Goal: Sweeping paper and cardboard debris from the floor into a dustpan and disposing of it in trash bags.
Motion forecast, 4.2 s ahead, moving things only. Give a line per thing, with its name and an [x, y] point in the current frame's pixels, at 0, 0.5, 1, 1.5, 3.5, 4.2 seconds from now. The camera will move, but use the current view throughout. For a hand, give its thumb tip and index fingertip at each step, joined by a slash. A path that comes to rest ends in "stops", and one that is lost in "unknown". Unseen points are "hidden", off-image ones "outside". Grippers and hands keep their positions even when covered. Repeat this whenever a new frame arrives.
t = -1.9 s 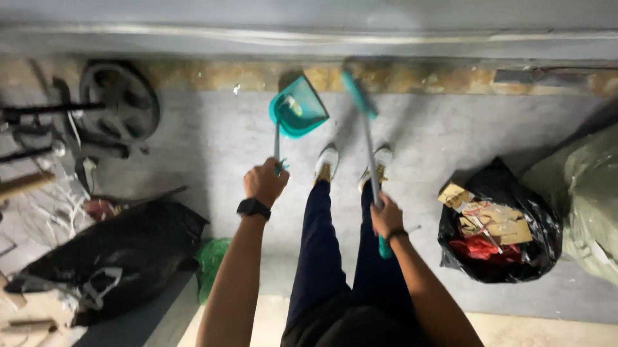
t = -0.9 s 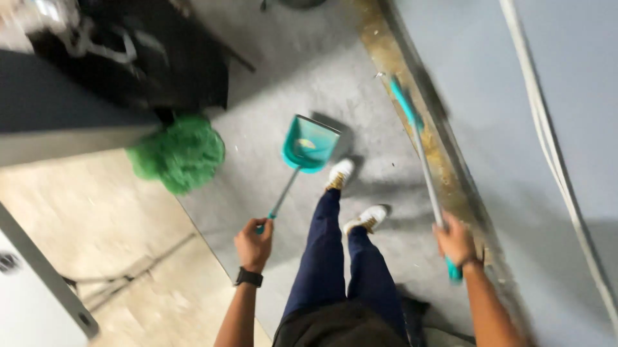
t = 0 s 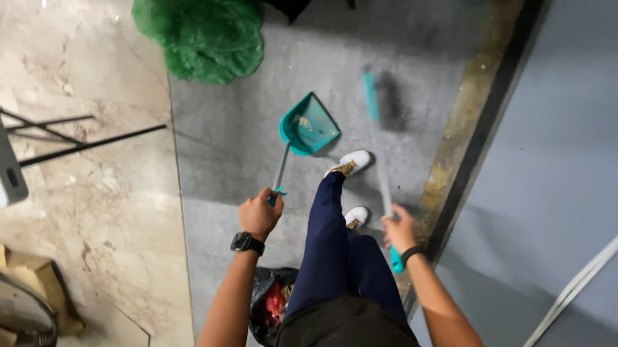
teal long-handled dustpan: [307, 126] [299, 131] [295, 173] [273, 311] hidden [277, 128]
teal broom with grey handle: [378, 145] [341, 159] [443, 163] [408, 218] [370, 185] [359, 26]
left hand: [278, 198]/[274, 198] [289, 203]/[282, 200] [283, 307]/[284, 311] outside unknown
right hand: [381, 217]/[386, 207] [373, 213]/[377, 201] [478, 217]/[481, 203] [452, 226]/[457, 225] [421, 221]/[418, 199] [409, 15]/[384, 12]

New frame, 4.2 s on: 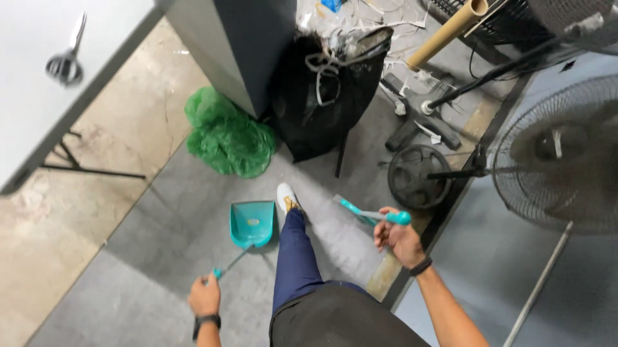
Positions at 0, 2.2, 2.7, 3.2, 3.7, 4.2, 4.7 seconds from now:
teal broom with grey handle: [367, 214] [261, 188] [259, 175] [321, 204] [345, 257] [348, 256] [356, 242]
full black trash bag with white strips: [323, 96] [390, 122] [408, 192] [400, 264] [394, 281] [390, 274] [386, 258]
left hand: [212, 274]/[208, 280] [251, 227]/[246, 218] [250, 187]/[249, 188] [306, 230]/[304, 232] [330, 273]/[326, 277] [339, 278]/[337, 278] [366, 271]/[366, 266]
right hand: [392, 224]/[379, 214] [396, 104]/[408, 110] [435, 195]/[428, 207] [437, 272]/[432, 280] [433, 310]/[426, 318] [422, 301]/[430, 298] [411, 287]/[398, 286]

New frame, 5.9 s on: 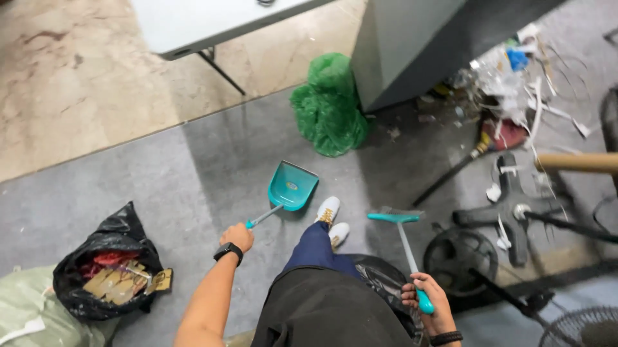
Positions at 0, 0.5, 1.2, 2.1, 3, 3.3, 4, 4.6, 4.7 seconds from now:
teal long-handled dustpan: [292, 188] [242, 144] [261, 143] [243, 129] [256, 128] stops
teal broom with grey handle: [406, 243] [358, 183] [231, 138] [228, 130] [213, 124] [228, 125] stops
left hand: [249, 230]/[243, 234] [203, 204]/[197, 206] [199, 154]/[196, 154] [207, 137]/[208, 132] [171, 124]/[156, 108] [170, 142]/[150, 144] [424, 123]/[420, 121] [514, 86]/[514, 82] [545, 65]/[543, 57]
right hand: [417, 279]/[412, 277] [364, 204]/[357, 206] [189, 156]/[193, 161] [184, 115]/[184, 119] [332, 221]/[339, 220] [359, 220]/[366, 213] [503, 171]/[502, 172] [534, 130]/[533, 129] [539, 108]/[536, 105]

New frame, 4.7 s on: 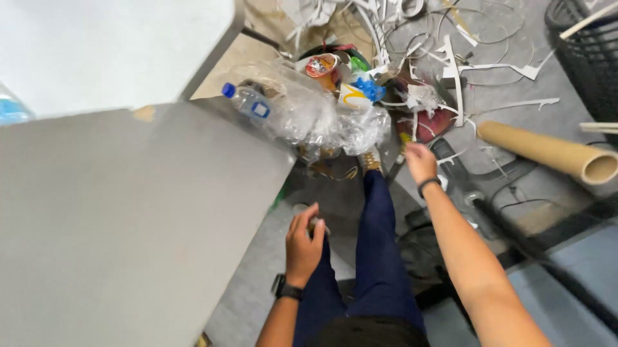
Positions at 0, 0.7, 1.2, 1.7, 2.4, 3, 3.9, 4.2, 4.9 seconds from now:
open black trash bag with cardboard and red scraps: outside outside outside outside outside outside [174, 341] outside outside
clear plastic wrap and blue-capped bottle: [304, 114] [295, 104] [316, 126] [413, 75] [364, 257] [176, 341] outside outside outside
left hand: [319, 221]/[317, 205] [342, 182]/[316, 171] [338, 227]/[326, 221] [313, 292]/[303, 279] outside outside outside outside outside
right hand: [407, 151]/[407, 143] [284, 133]/[274, 92] [320, 125]/[306, 115] [391, 91]/[402, 76] [352, 285]/[360, 256] outside outside outside outside

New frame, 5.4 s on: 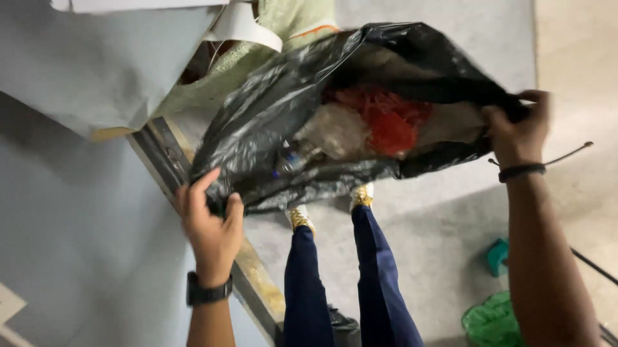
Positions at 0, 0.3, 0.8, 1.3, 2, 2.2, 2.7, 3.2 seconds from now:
open black trash bag with cardboard and red scraps: [352, 120] [465, 201] outside outside outside outside outside outside
clear plastic wrap and blue-capped bottle: [326, 137] [428, 189] outside outside outside outside outside outside
left hand: [230, 197]/[220, 178] [321, 209]/[321, 183] outside outside outside outside outside outside
right hand: [492, 113]/[517, 101] [590, 266]/[598, 263] outside outside outside outside outside outside

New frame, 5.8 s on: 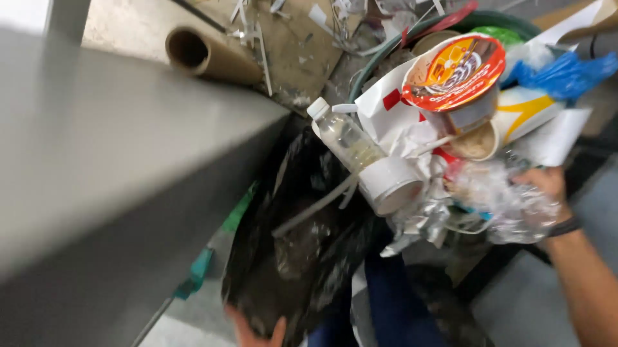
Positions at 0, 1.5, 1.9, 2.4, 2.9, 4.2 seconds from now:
open black trash bag with cardboard and red scraps: [295, 241] [225, 280] [234, 286] [236, 285] [234, 286] [239, 235]
green bucket with yellow label: [459, 120] [291, 246] [291, 240] [273, 231] [273, 240] [251, 287]
left hand: [284, 317]/[230, 302] outside/[197, 345] outside/[235, 341] outside/[219, 342] outside/[214, 346] [236, 326]/[240, 329]
right hand: [517, 177]/[525, 147] [289, 309]/[289, 291] [273, 305]/[269, 293] [300, 230]/[313, 210] [295, 225]/[306, 211] [278, 252]/[287, 247]

